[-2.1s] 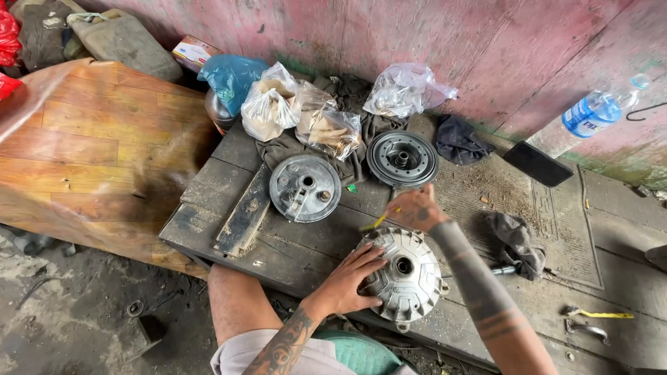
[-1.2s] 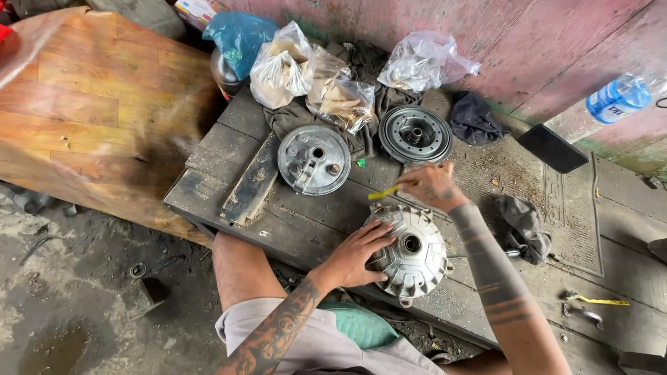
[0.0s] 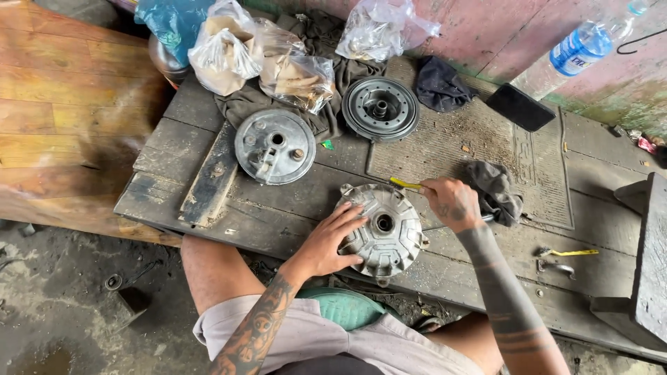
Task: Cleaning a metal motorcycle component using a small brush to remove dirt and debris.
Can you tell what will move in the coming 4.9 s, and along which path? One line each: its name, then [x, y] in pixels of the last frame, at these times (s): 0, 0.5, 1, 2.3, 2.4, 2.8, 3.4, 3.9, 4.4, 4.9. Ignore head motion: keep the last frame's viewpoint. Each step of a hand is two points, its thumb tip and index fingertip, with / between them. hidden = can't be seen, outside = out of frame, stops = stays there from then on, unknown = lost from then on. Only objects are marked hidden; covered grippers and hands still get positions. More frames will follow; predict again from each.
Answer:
small yellow brush: [415, 186] [406, 193] [427, 207] [412, 199] [412, 198] [410, 188] [431, 197] [435, 193] [439, 199] [423, 209]
left hand: [360, 263]/[365, 220] [361, 264]/[367, 220] [360, 263]/[368, 220] [362, 260]/[369, 216] [362, 260]/[368, 217] [363, 261]/[369, 219] [359, 261]/[370, 220] [352, 257]/[367, 219] [349, 251]/[370, 214] [349, 245]/[371, 211]
right hand: [423, 191]/[421, 186] [419, 204]/[413, 199] [438, 215]/[435, 207] [426, 219]/[422, 218] [425, 215]/[423, 211] [419, 211]/[415, 199] [447, 201]/[435, 195] [446, 186]/[439, 184] [443, 190]/[450, 185] [429, 205]/[431, 201]

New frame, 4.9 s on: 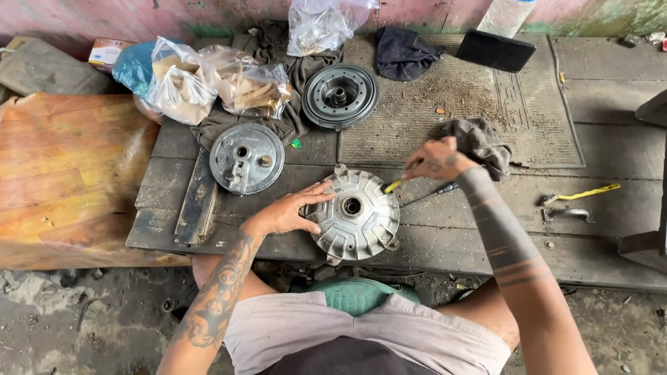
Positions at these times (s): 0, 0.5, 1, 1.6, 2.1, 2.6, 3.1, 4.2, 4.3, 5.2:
small yellow brush: [398, 182] [412, 195] [398, 195] [399, 189] [404, 190] [407, 207] [399, 205] [397, 203] [400, 203] [410, 216]
right hand: [400, 177]/[407, 172] [416, 195]/[421, 195] [402, 202]/[409, 208] [409, 191]/[413, 201] [407, 196]/[416, 200] [413, 215]/[417, 225] [405, 212]/[410, 223] [402, 211]/[409, 217] [406, 208]/[410, 218] [417, 221]/[416, 232]

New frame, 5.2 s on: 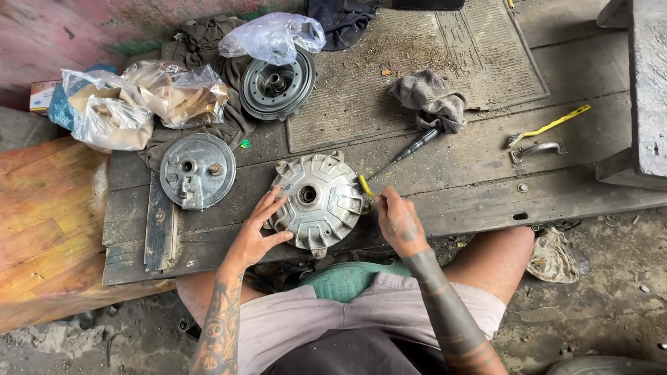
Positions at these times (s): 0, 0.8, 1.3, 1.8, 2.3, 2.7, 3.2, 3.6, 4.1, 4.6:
small yellow brush: [370, 192] [365, 190] [363, 192] [370, 187] [377, 176] [373, 175] [376, 176] [375, 175] [378, 178] [400, 181]
right hand: [378, 196]/[381, 207] [371, 195]/[373, 202] [372, 202]/[375, 203] [378, 198]/[382, 197] [381, 174]/[386, 177] [376, 177]/[382, 172] [381, 177]/[386, 172] [380, 177]/[385, 173] [387, 178]/[390, 174] [410, 193]/[402, 179]

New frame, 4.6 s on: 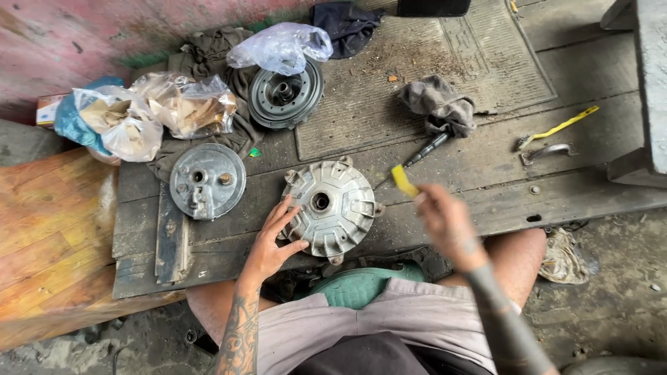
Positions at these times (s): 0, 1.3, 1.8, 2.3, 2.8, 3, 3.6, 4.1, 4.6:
small yellow brush: [411, 190] [381, 197] [369, 200] [373, 180] [373, 167] stops
ribbed silver metal hub cover: [327, 208] [327, 206] [323, 208] [322, 209] [316, 208] [314, 209] [311, 208] [314, 208] [317, 210]
left hand: [312, 244]/[302, 206] [320, 240]/[306, 206] [322, 242]/[305, 210] [331, 244]/[309, 217] [333, 241]/[311, 218] [332, 240]/[311, 218] [329, 239]/[311, 218] [335, 242]/[315, 220] [335, 241]/[316, 220]
right hand: [421, 202]/[413, 187] [389, 214]/[386, 201] [378, 203]/[367, 207] [374, 198]/[377, 193] [374, 187]/[378, 179] [371, 182]/[376, 180] [371, 184]/[373, 181] stops

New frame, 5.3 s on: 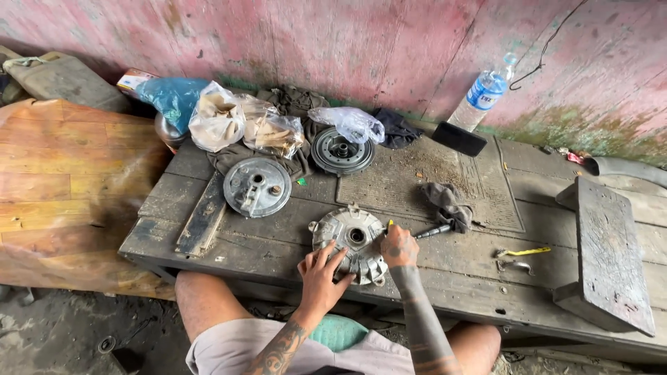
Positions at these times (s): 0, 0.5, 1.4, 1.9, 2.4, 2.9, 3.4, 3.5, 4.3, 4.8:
small yellow brush: [391, 224] [388, 225] [384, 233] [380, 260] [377, 257] [379, 256] [380, 250] [384, 255] [373, 254] [386, 246]
left hand: [351, 278]/[347, 249] [351, 279]/[346, 251] [350, 272]/[345, 244] [355, 267]/[344, 226] [345, 261]/[346, 230] [344, 255]/[346, 226] [346, 248]/[349, 224] stops
right hand: [388, 236]/[389, 238] [384, 238]/[385, 241] [388, 244]/[382, 241] [386, 277]/[380, 262] [383, 272]/[378, 261] [389, 271]/[378, 264] [390, 269]/[386, 267] [393, 267]/[387, 264] [392, 265]/[388, 264] [389, 244]/[381, 250]

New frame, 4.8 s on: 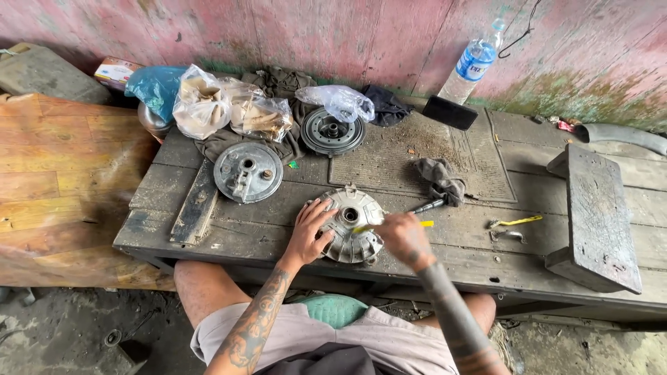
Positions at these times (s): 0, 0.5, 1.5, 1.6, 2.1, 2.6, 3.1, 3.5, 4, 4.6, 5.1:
small yellow brush: [377, 227] [377, 226] [374, 232] [369, 238] [379, 235] [375, 239] [378, 236] [385, 231] stops
right hand: [380, 225]/[373, 231] [375, 231]/[372, 226] [372, 239]/[368, 233] [366, 246]/[359, 240] [372, 238]/[368, 235] [368, 246]/[365, 242] [372, 238]/[367, 237] [383, 233]/[380, 235] [370, 238]/[367, 235] [375, 239]/[370, 236] [382, 235]/[377, 230]

